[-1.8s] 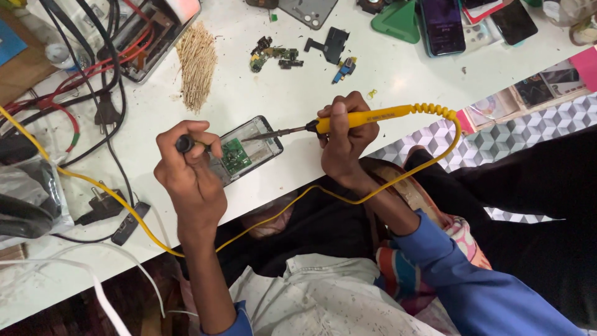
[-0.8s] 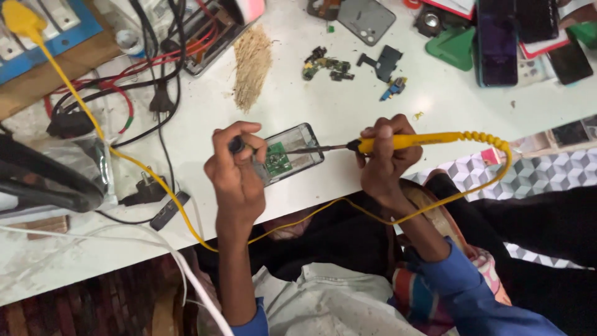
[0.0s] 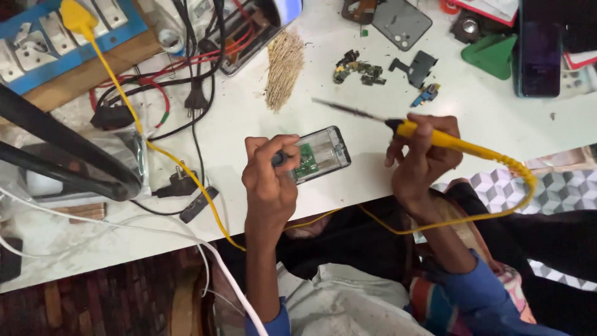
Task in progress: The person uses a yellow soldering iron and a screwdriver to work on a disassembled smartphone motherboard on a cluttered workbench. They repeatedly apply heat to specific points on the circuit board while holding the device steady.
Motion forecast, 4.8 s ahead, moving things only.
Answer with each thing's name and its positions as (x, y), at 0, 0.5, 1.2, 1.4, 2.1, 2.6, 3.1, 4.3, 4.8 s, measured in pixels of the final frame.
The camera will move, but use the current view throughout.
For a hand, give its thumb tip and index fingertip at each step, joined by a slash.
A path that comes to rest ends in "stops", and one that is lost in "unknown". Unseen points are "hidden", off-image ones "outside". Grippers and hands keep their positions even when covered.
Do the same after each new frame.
yellow soldering iron: (412, 131) (385, 76) (405, 101) (417, 122) (428, 134) (401, 137) (394, 140) (384, 161) (393, 168)
black-handled screwdriver: (279, 161) (276, 155) (260, 153) (261, 152) (269, 152) (268, 153) (265, 148) (281, 152) (287, 156)
left hand: (281, 159)/(290, 136) (276, 159)/(283, 139) (265, 149)/(268, 142) (266, 146)/(271, 141) (271, 152)/(279, 137) (269, 147)/(281, 127) (268, 143)/(275, 118) (281, 155)/(291, 120) (285, 165)/(299, 120)
right hand: (423, 121)/(412, 121) (364, 78)/(364, 81) (404, 105)/(396, 94) (424, 115)/(405, 113) (436, 122)/(425, 132) (407, 122)/(397, 134) (398, 125)/(387, 137) (371, 148)/(380, 160) (391, 148)/(392, 161)

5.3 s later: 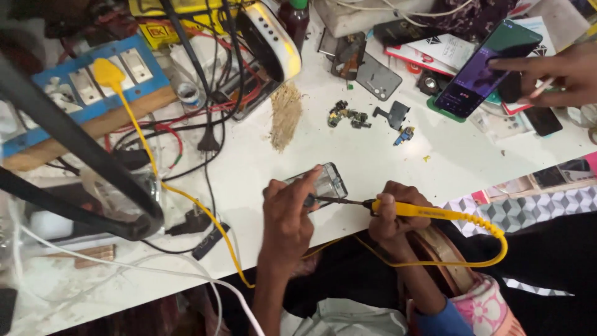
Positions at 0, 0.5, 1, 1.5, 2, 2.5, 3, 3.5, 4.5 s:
yellow soldering iron: (390, 207) (389, 205) (377, 203) (374, 149) (351, 117) (356, 112) (353, 124) (373, 146) (394, 181)
black-handled screwdriver: (308, 201) (306, 191) (292, 195) (285, 194) (280, 193) (286, 200) (278, 202) (273, 205) (275, 190)
left hand: (300, 202)/(318, 167) (300, 193)/(316, 163) (288, 203)/(305, 166) (282, 205)/(295, 168) (281, 204)/(294, 167) (283, 208)/(298, 174) (278, 209)/(292, 175) (273, 203)/(287, 177) (278, 183)/(286, 164)
right hand: (389, 191)/(385, 199) (393, 190)/(387, 199) (377, 188)/(375, 197) (373, 145)/(367, 146) (341, 119)/(342, 116) (341, 114)/(345, 112) (345, 123)/(346, 121) (367, 150)/(370, 138) (395, 166)/(395, 178)

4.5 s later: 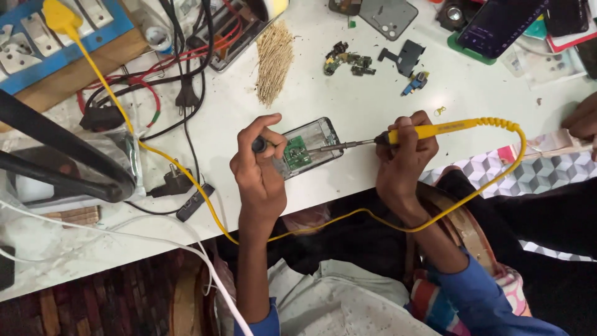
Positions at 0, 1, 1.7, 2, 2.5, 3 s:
yellow soldering iron: (403, 135) (392, 135) (375, 136) (372, 136) (367, 137) (371, 156)
left hand: (263, 139)/(272, 116) (262, 153)/(269, 116) (262, 153)/(269, 118) (263, 148)/(269, 118) (257, 137)/(264, 113) (260, 142)/(270, 118)
right hand: (405, 118)/(405, 133) (393, 118)/(390, 133) (352, 134)/(350, 130) (347, 132)/(353, 139) (340, 130)/(353, 145) (344, 138)/(356, 157)

